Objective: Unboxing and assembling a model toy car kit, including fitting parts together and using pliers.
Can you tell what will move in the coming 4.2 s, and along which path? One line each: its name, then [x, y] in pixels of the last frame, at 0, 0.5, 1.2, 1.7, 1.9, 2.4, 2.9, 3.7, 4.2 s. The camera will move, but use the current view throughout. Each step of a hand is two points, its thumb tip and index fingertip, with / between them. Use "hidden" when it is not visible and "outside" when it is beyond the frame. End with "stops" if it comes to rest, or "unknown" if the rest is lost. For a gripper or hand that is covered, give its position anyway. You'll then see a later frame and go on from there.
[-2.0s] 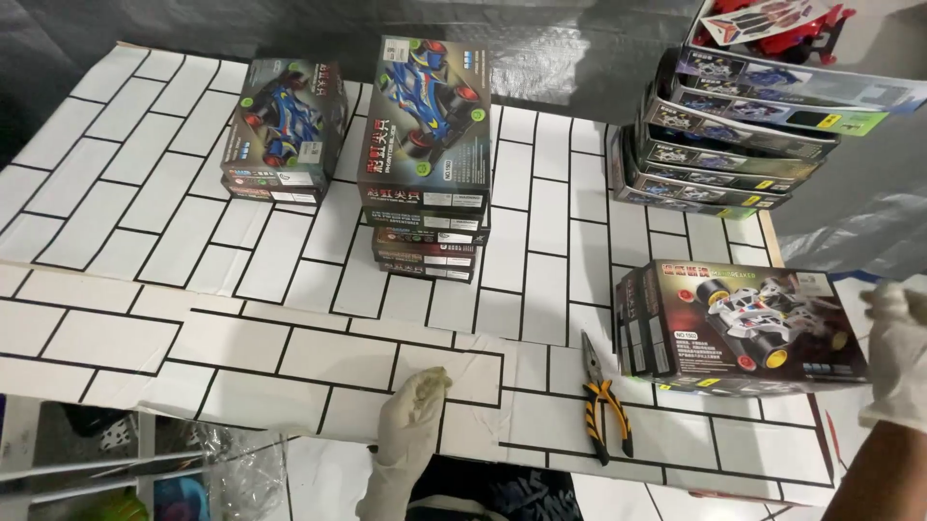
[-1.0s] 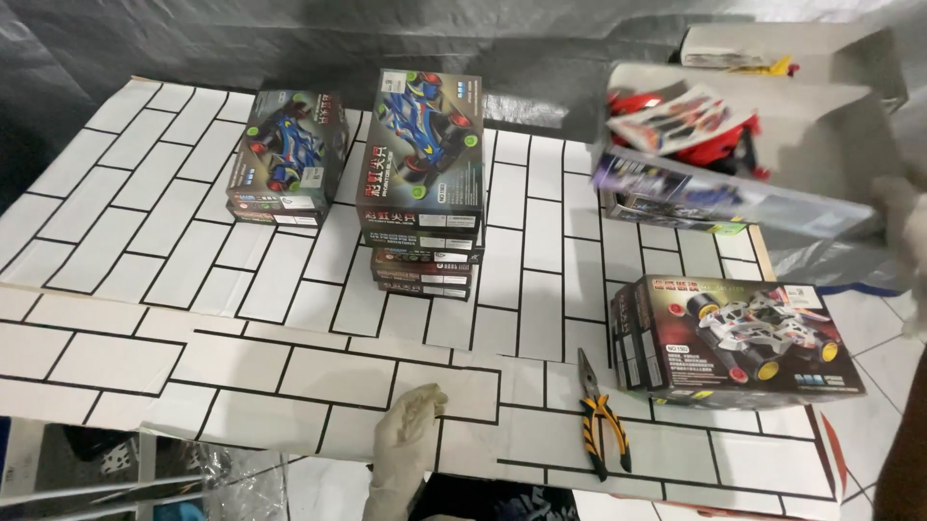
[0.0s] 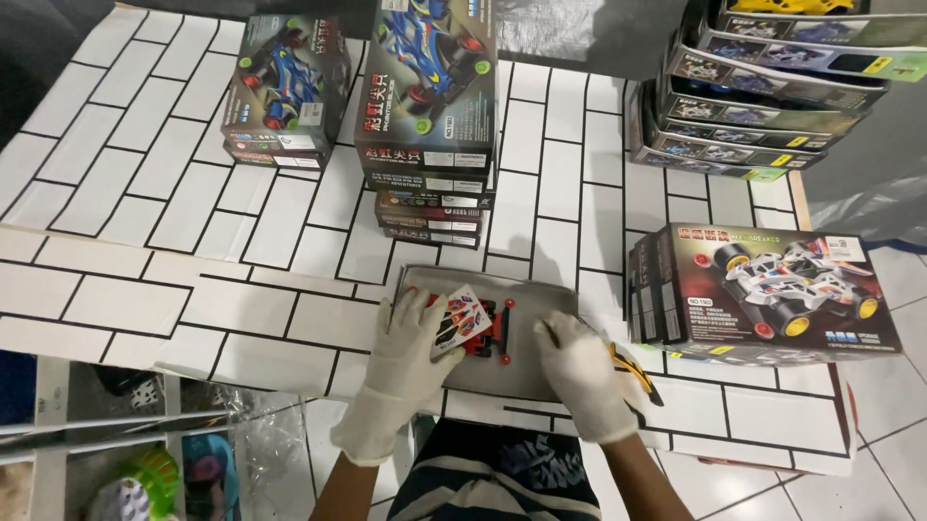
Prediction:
red and white sticker sheet: [458, 320] [458, 311] [539, 355] [499, 359] stops
black toy car chassis: [488, 331] [488, 331] [478, 330] [486, 297] [489, 302] [482, 314] stops
small red guide roller: [505, 359] [505, 359] [503, 358] [524, 314] [529, 311] hidden hidden hidden hidden
left hand: [460, 352]/[442, 299] [451, 331]/[457, 317] [467, 358]/[465, 303] [499, 338]/[458, 272] [489, 344]/[464, 285] [479, 350]/[469, 304] [471, 350]/[471, 307] stops
right hand: [539, 332]/[544, 322] [500, 300]/[509, 304] [560, 329]/[543, 320] [514, 323]/[521, 334] [522, 317]/[523, 324] [515, 311]/[508, 325] [524, 313]/[528, 323] [506, 305]/[508, 309] [510, 309]/[514, 311]

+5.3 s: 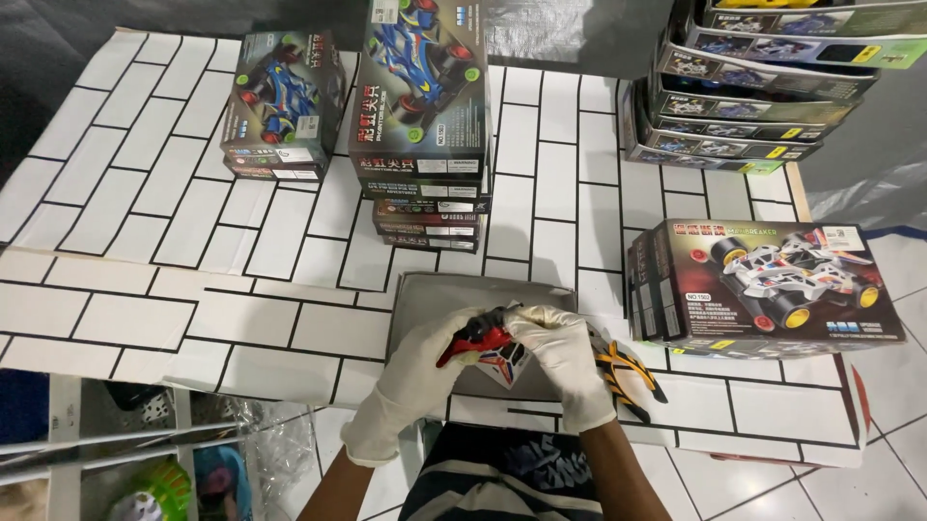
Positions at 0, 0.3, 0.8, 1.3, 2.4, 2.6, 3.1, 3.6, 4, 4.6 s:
red toy car body shell: [475, 342] [480, 336] [470, 333] [451, 305] [452, 300] [455, 298] [447, 291] [458, 292] [446, 286] [488, 342]
black toy car chassis: [482, 326] [487, 320] [470, 319] [429, 284] [427, 277] [431, 277] [428, 278] [439, 282] [426, 277] [471, 316]
left hand: [484, 352]/[483, 313] [488, 345]/[484, 306] [475, 351]/[471, 301] [449, 313]/[435, 285] [451, 303]/[424, 271] [459, 300]/[434, 269] [455, 300]/[424, 273] [467, 305]/[435, 279] [458, 303]/[420, 271] [506, 348]/[491, 314]
right hand: [506, 324]/[504, 320] [512, 327]/[513, 329] [531, 319]/[530, 319] [477, 345]/[478, 354] [493, 337]/[490, 324] [476, 361]/[485, 373] [484, 365]/[486, 372] [472, 362]/[471, 359] [499, 356]/[491, 345] [501, 316]/[511, 308]

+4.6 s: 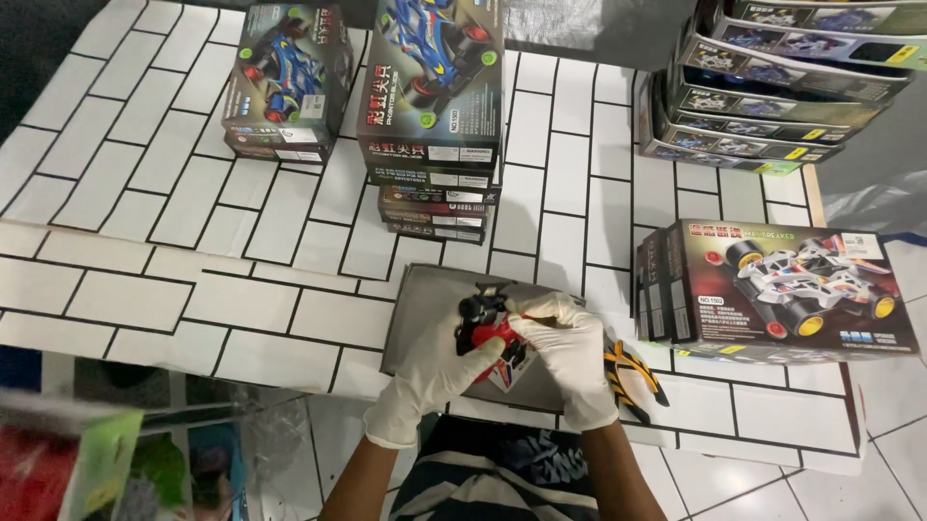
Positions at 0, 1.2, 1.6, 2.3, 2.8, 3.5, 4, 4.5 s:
red toy car body shell: [492, 337] [520, 326] [523, 328] [525, 469] [471, 468] [481, 340] [525, 348] [525, 348]
black toy car chassis: [482, 314] [501, 304] [511, 327] stops
left hand: [512, 345]/[496, 308] [538, 344]/[536, 311] [536, 339]/[541, 320] [561, 448]/[559, 454] [477, 451]/[495, 449] [504, 322]/[519, 329] [555, 293]/[551, 308] [618, 360]/[584, 342]
right hand: [507, 312]/[517, 304] [536, 317]/[544, 311] [533, 333]/[538, 323] [565, 481]/[558, 464] [556, 489]/[534, 460] [552, 356]/[536, 342] [737, 371]/[588, 282] [748, 401]/[611, 278]

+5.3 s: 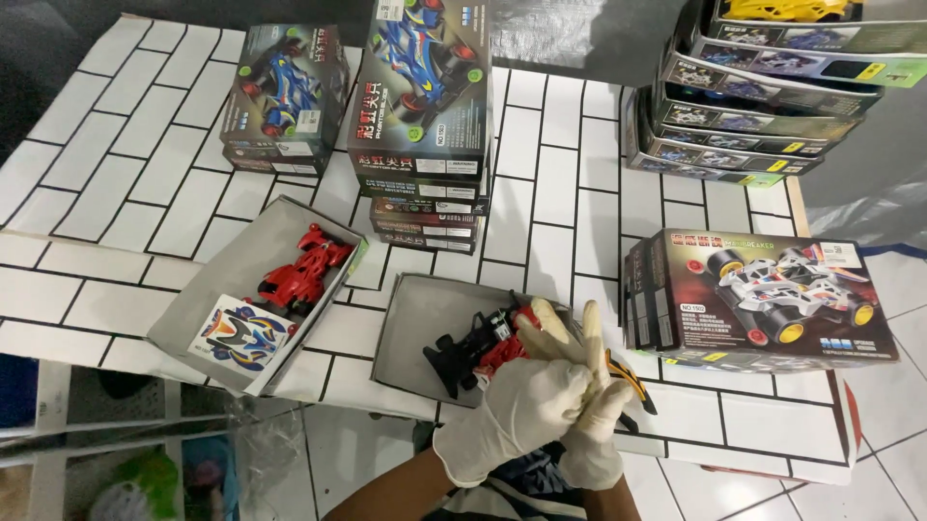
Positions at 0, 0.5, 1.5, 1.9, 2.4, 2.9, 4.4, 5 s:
red toy car body shell: [503, 352] [508, 357] [479, 364] stops
black toy car chassis: [469, 346] [487, 329] [422, 319] [422, 340] [418, 329] stops
small silver motor: [500, 324] [478, 316] [433, 298] [443, 314] stops
left hand: [586, 383]/[575, 387] [506, 352]/[475, 300] [436, 311]/[429, 297] [439, 321]/[427, 308] [512, 360]/[497, 326] [458, 359]/[471, 358] [540, 356]/[552, 371] [451, 364]/[450, 360]
right hand: [623, 384]/[590, 308] [518, 339]/[523, 301] [504, 319]/[498, 312] [491, 326]/[490, 322] [504, 334]/[500, 331] [526, 342]/[519, 336] [526, 376]/[543, 354] [535, 349]/[522, 339]

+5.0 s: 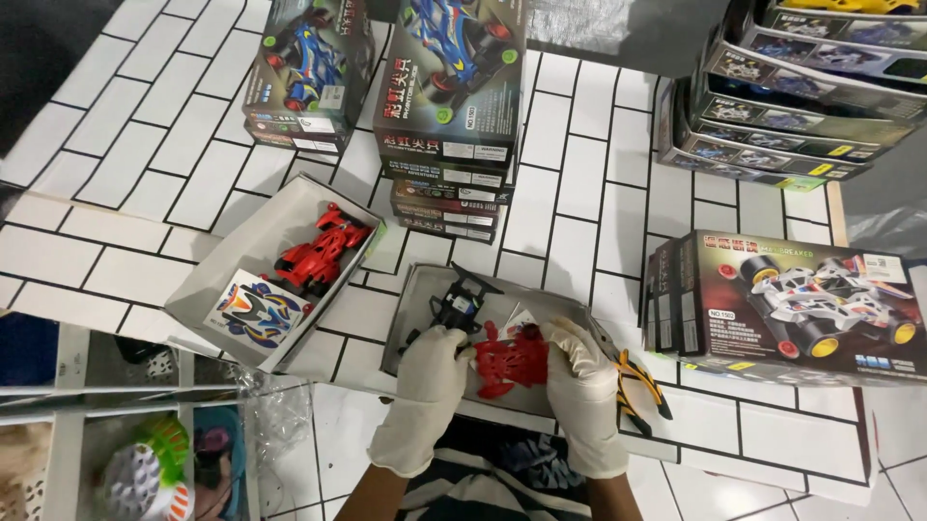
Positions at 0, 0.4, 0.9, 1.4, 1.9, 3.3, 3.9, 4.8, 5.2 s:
black toy car chassis: [455, 311] [455, 311] [455, 311] [455, 311] [455, 311] [455, 311] [461, 302] [488, 311] [485, 319]
left hand: [465, 353]/[464, 349] [460, 357]/[458, 344] [519, 375]/[528, 362] [560, 350]/[561, 340] [561, 349]/[563, 345] [478, 315]/[469, 305] [475, 316]/[480, 309] [466, 316]/[479, 286] [448, 327]/[471, 298]
right hand: [553, 344]/[540, 333] [542, 349]/[534, 337] [531, 363]/[532, 347] [555, 364]/[567, 354] [562, 356]/[569, 360] [554, 352]/[535, 341] [537, 344]/[531, 329] stops

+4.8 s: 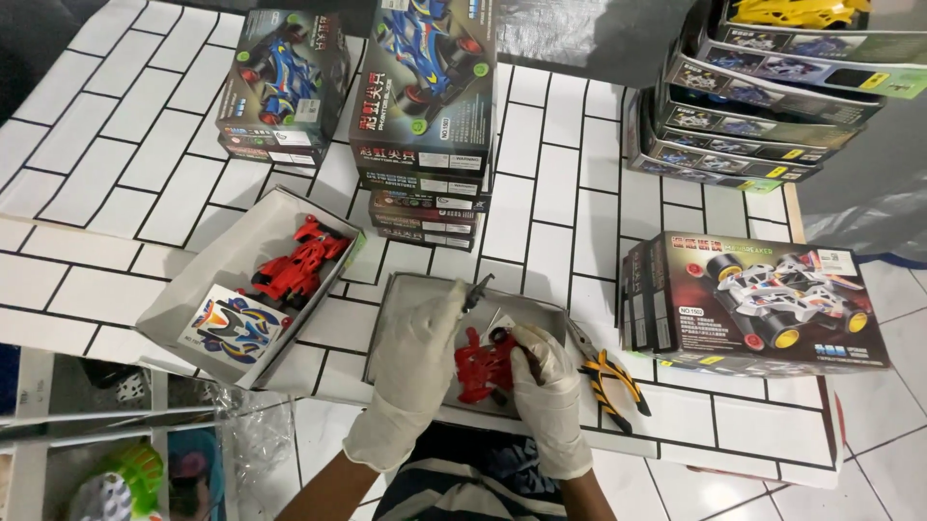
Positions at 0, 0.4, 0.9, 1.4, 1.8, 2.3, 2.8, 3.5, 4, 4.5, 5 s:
black toy car chassis: [463, 311] [463, 321] [450, 343] [434, 353] [432, 352] [448, 350] [412, 339] [415, 342] [412, 321] [439, 347] [438, 351]
small silver motor: hidden hidden [459, 324] hidden hidden hidden [501, 322] [526, 312] hidden hidden hidden
left hand: [448, 323]/[459, 292] [431, 335]/[452, 305] [465, 334]/[457, 317] [431, 351]/[442, 323] [443, 334]/[456, 323] [429, 370]/[452, 335] [410, 304]/[415, 295] [451, 314]/[464, 302] [423, 304]/[429, 296] [467, 341]/[473, 335] [453, 344]/[455, 350]
right hand: [519, 349]/[513, 333] [516, 347]/[511, 333] [476, 338]/[478, 320] [472, 338]/[476, 325] [469, 341]/[456, 326] [466, 346]/[462, 327] [496, 333]/[508, 313] [528, 324]/[545, 311] [492, 346]/[488, 338] [477, 339]/[489, 314] [478, 334]/[471, 330]

